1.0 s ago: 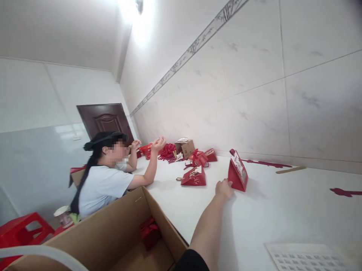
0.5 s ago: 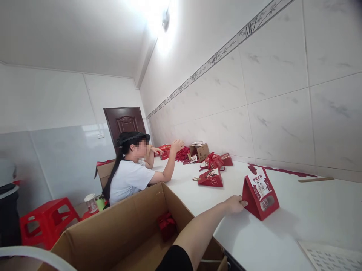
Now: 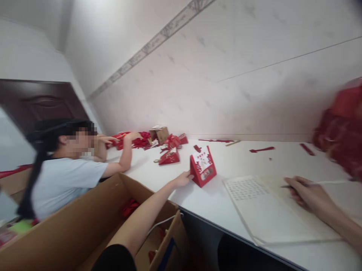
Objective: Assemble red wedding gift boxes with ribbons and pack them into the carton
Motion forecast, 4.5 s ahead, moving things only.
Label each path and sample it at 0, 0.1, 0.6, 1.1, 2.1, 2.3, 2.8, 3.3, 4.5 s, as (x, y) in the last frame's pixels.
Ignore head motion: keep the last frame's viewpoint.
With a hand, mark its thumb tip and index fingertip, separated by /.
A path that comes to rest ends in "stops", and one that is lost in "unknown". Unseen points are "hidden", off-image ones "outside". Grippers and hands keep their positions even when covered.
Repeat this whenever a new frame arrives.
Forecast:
red gift box with white panel and red strap: (203, 166) (204, 168) (203, 167) (203, 176) (203, 190) stops
clear pen with black grip: hidden (314, 185) (316, 183) (305, 184) (280, 195) stops
left hand: (195, 177)/(200, 175) (195, 176)/(200, 175) (197, 175)/(200, 175) (194, 186)/(201, 181) (198, 162)/(197, 157) (200, 163)/(200, 162) (197, 171)/(203, 159) (199, 165)/(201, 161) (200, 173)/(204, 165)

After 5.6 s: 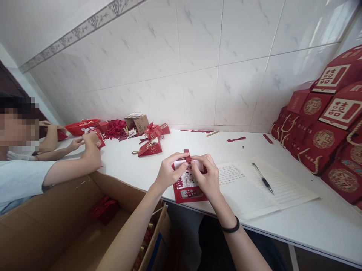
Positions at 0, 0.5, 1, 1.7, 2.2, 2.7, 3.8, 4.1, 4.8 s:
left hand: (186, 163)/(191, 156) (185, 163)/(190, 155) (184, 163)/(190, 156) (185, 163)/(190, 156) (188, 165)/(192, 157) (187, 163)/(188, 154) (184, 164)/(187, 165) stops
right hand: (194, 162)/(190, 159) (194, 162)/(190, 159) (193, 162)/(190, 160) (194, 162)/(192, 159) (193, 164)/(195, 162) stops

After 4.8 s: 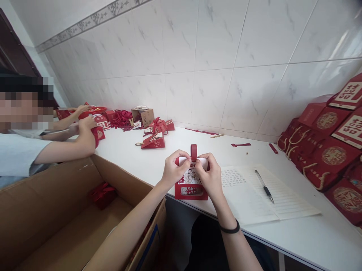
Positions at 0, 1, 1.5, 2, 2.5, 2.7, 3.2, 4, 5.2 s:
red gift box with white panel and red strap: (191, 180) (191, 180) (191, 181) (191, 181) (191, 180) (191, 180) (192, 180) (169, 159) (127, 189)
left hand: (188, 160)/(190, 160) (189, 160)/(189, 160) (190, 160)/(189, 160) (189, 159)/(189, 155) (188, 158)/(187, 156) (187, 160)/(187, 157) (188, 158)/(188, 159) (158, 156)/(158, 154) (113, 186)/(114, 190)
right hand: (198, 160)/(198, 162) (198, 161)/(198, 163) (198, 160)/(198, 162) (198, 160)/(197, 159) (198, 160)/(196, 160) (199, 161)/(196, 160) (198, 160)/(196, 160) (204, 194)/(206, 177) (194, 202)/(197, 192)

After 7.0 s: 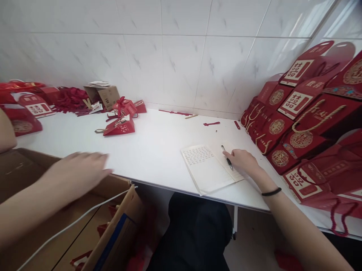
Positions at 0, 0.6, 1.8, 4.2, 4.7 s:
clear pen with black grip: (227, 157) (226, 141) (222, 144) (242, 139) (242, 137)
right hand: (225, 152)/(232, 161) (214, 142)/(219, 146) (211, 154)/(218, 158) (237, 138)/(237, 131) (238, 135)/(235, 127)

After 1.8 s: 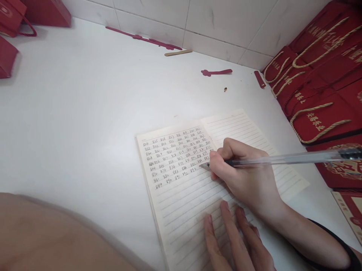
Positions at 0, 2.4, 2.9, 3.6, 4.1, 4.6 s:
red gift box with cartoon couple and gold strap: (6, 59) (6, 59) (6, 59) (6, 59) outside (51, 34)
clear pen with black grip: (280, 159) (304, 133) (327, 128) (297, 121) (273, 116) (268, 115)
right hand: (212, 155)/(229, 172) (290, 118)/(306, 98) (314, 113)/(327, 82) (275, 127)/(270, 114) (262, 112)/(254, 108) (251, 113)/(246, 112)

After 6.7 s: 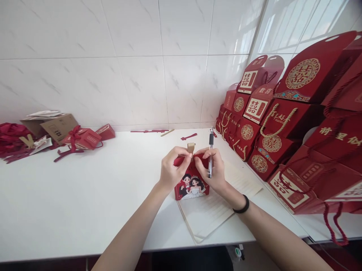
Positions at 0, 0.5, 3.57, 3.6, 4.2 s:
clear pen with black grip: (211, 152) (209, 152) hidden hidden (201, 166)
left hand: (191, 156)/(189, 156) (188, 159)/(197, 150) unknown

